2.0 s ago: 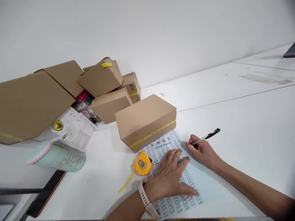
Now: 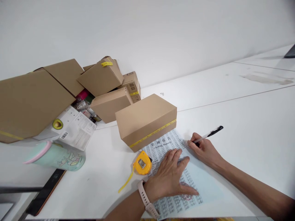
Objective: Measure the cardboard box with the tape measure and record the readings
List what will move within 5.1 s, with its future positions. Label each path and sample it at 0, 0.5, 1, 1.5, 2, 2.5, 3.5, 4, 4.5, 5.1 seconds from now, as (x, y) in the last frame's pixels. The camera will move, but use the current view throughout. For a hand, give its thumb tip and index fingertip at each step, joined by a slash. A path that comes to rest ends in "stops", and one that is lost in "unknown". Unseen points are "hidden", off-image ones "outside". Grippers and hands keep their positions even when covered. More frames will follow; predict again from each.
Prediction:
yellow tape measure: (142, 164) (142, 164) (142, 164) (142, 164) (151, 170) (149, 156) (105, 130) (117, 154) (169, 155) (174, 141)
black and white pen: (208, 135) (209, 136) (208, 136) (209, 153) (227, 180) stops
right hand: (187, 142)/(193, 146) (187, 141)/(193, 146) (186, 142)/(193, 147) (196, 139)/(190, 138) (195, 139)/(186, 136) (172, 122)/(174, 132) (161, 100)/(165, 105) (159, 93)/(163, 97) (139, 96)/(142, 100) (140, 100)/(143, 102)

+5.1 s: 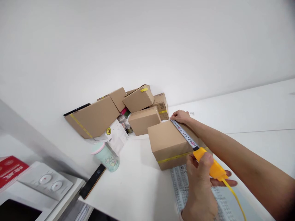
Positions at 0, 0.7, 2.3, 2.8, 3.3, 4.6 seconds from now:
yellow tape measure: (210, 165) (209, 167) outside outside outside outside
cardboard box with yellow tape stripe: (177, 144) (177, 144) (191, 145) (190, 145) (191, 144) (183, 142)
left hand: (206, 153)/(204, 153) (206, 160)/(203, 158) unknown
right hand: (171, 118)/(173, 120) (170, 115)/(172, 117) (203, 120)/(187, 115) (200, 121)/(185, 120) (200, 121)/(202, 109) (275, 152)/(254, 152)

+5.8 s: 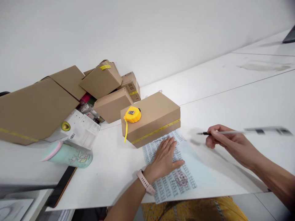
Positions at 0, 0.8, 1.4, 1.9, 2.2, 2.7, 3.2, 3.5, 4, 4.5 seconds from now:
black and white pen: (244, 132) (206, 128) (201, 129) (200, 129) (201, 128) stops
right hand: (211, 131)/(207, 135) (183, 133)/(186, 139) (181, 134)/(188, 139) stops

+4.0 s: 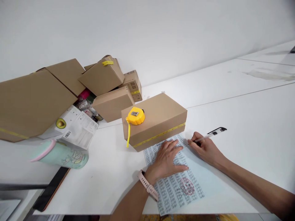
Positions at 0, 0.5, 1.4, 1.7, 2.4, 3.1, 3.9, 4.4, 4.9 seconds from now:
yellow tape measure: (136, 116) (136, 116) (136, 116) (136, 116) (136, 116) (136, 116) (136, 116) (141, 115) (155, 123)
black and white pen: (210, 135) (210, 135) (210, 135) (210, 135) (209, 135) (210, 134) (209, 157) (196, 160) (196, 160)
left hand: (190, 171)/(183, 148) (189, 171)/(184, 148) (190, 172)/(184, 149) (190, 171)/(184, 148) (190, 172)/(184, 149) (189, 171)/(184, 149) (173, 147)/(174, 143) (145, 112)/(134, 105) (154, 118)/(152, 112)
right hand: (187, 140)/(195, 145) (186, 141)/(195, 146) (187, 141)/(195, 146) (187, 141)/(195, 146) (188, 141)/(195, 145) (188, 140)/(195, 145) (197, 144)/(189, 141) (212, 131)/(207, 125) (166, 107)/(167, 126)

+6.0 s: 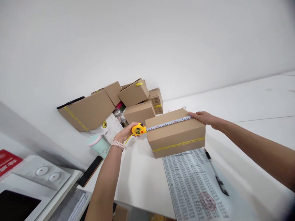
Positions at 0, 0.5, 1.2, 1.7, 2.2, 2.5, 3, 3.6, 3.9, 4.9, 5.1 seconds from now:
yellow tape measure: (139, 130) (160, 164) (191, 155) (172, 167) (146, 139) (163, 151) (189, 175) (194, 180) (194, 181) outside (210, 205)
cardboard box with yellow tape stripe: (176, 133) (176, 131) (176, 131) (176, 131) (182, 131) (178, 123) (177, 123) (176, 124) (176, 124) (174, 134) (174, 134)
left hand: (139, 124)/(143, 127) (163, 162)/(169, 155) (185, 141)/(191, 146) (179, 166)/(164, 150) (147, 134)/(146, 132) (168, 150)/(161, 141) (194, 175)/(187, 162) (199, 182)/(191, 166) (200, 187)/(189, 166) outside/(197, 188) outside/(182, 170)
right hand: (187, 113)/(192, 119) (180, 104)/(189, 108) (169, 108)/(167, 113) (195, 96)/(190, 97) (187, 109)/(187, 110) (182, 104)/(182, 108) (182, 104)/(173, 102) (183, 106)/(172, 107) (182, 106)/(173, 105) (236, 126)/(229, 134) (214, 163)/(208, 166)

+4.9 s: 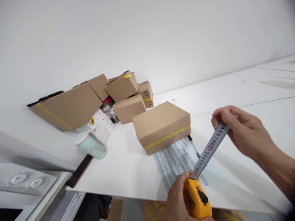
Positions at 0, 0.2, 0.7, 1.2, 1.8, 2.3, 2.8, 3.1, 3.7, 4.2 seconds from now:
yellow tape measure: (197, 199) (194, 185) (152, 122) (150, 121) stops
black and white pen: (197, 151) (197, 151) (205, 149) (244, 151) (208, 141) stops
left hand: outside/(184, 172) (203, 206)/(171, 158) (155, 125)/(152, 114) (192, 170)/(188, 153) (190, 175)/(189, 156) stops
right hand: (216, 113)/(210, 121) (197, 149)/(193, 152) (202, 145)/(197, 143) (223, 139)/(226, 143) (187, 141)/(191, 146) (187, 144)/(195, 149) stops

